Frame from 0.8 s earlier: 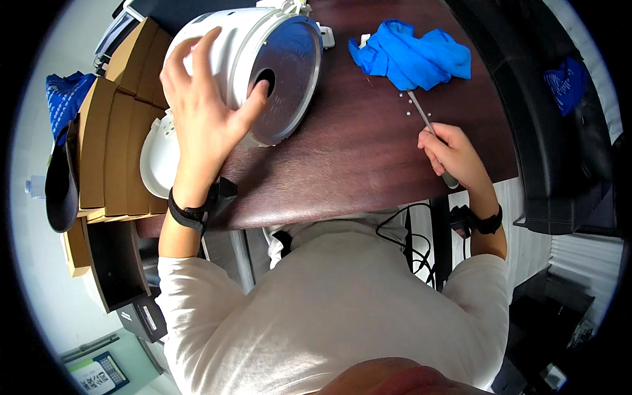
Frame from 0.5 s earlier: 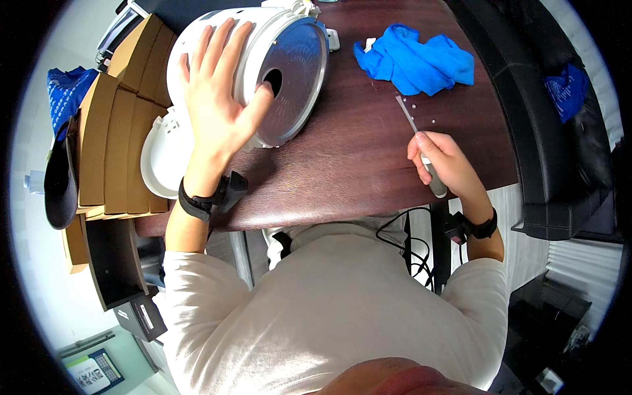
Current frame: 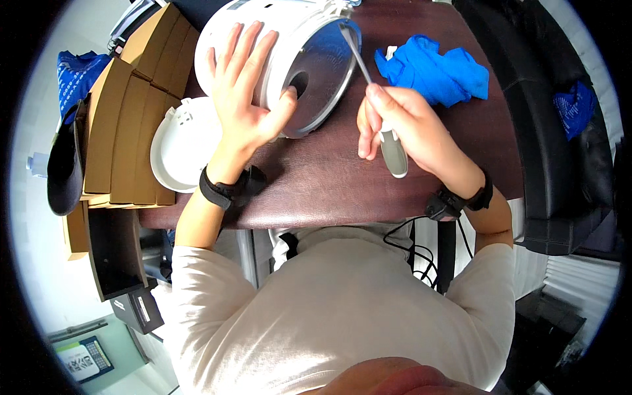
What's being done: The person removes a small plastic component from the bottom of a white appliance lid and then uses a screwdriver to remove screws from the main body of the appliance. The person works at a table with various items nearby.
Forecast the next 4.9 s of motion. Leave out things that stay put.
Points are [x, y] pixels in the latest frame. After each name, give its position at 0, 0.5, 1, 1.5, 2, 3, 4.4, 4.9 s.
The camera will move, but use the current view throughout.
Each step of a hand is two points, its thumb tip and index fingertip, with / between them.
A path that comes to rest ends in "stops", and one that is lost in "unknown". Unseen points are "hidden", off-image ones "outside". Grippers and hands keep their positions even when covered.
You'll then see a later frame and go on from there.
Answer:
white rice cooker body: [278, 61] [273, 60] [266, 56] stops
gray-handled flathead screwdriver: [376, 100] [358, 77] [349, 119] [355, 117] [351, 120] [347, 122] [358, 114] [375, 84]
left hand: [288, 91]/[278, 34] [286, 85]/[279, 24] [290, 84]/[283, 22] [293, 84]/[288, 24] unknown
right hand: [371, 87]/[375, 129] [345, 62]/[344, 100] [335, 100]/[333, 129] [339, 91]/[347, 128] [335, 92]/[350, 135] [332, 90]/[346, 131] [336, 84]/[355, 123] [340, 82]/[359, 91]

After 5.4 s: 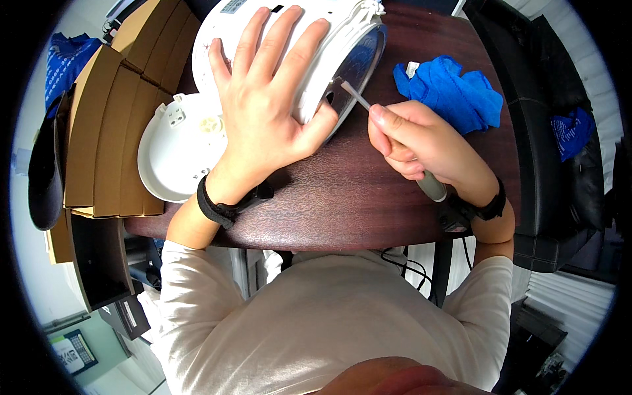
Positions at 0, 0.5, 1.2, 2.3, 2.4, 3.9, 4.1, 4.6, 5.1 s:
white rice cooker body: [288, 57] [293, 54] [298, 59] [290, 61] [289, 60] [281, 67] [282, 67] [280, 69] [273, 68]
gray-handled flathead screwdriver: [397, 139] [392, 141] [387, 128] [380, 157] [380, 156] [392, 142] [387, 150] [398, 126] [382, 116]
left hand: [318, 101]/[328, 26] [321, 98]/[332, 23] [319, 98]/[332, 26] [318, 100]/[319, 30] [317, 101]/[320, 30] [313, 106]/[328, 26] [313, 104]/[328, 24] [313, 107]/[328, 27] [307, 84]/[315, 25]
right hand: [369, 106]/[386, 153] [365, 109]/[384, 155] [356, 112]/[374, 141] [351, 116]/[376, 161] [352, 114]/[377, 159] [359, 124]/[381, 151] [355, 122]/[386, 169] [357, 122]/[384, 127] [338, 109]/[351, 106]

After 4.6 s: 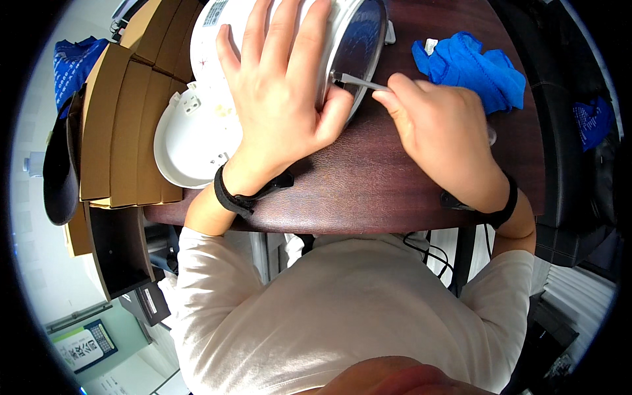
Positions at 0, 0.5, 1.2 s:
gray-handled flathead screwdriver: [417, 103] [399, 92] [387, 93]
left hand: [326, 85]/[333, 2] [319, 62]/[320, 0] [319, 61]/[321, 2]
right hand: [373, 99]/[402, 105] [351, 85]/[366, 82] [347, 90]/[354, 76]

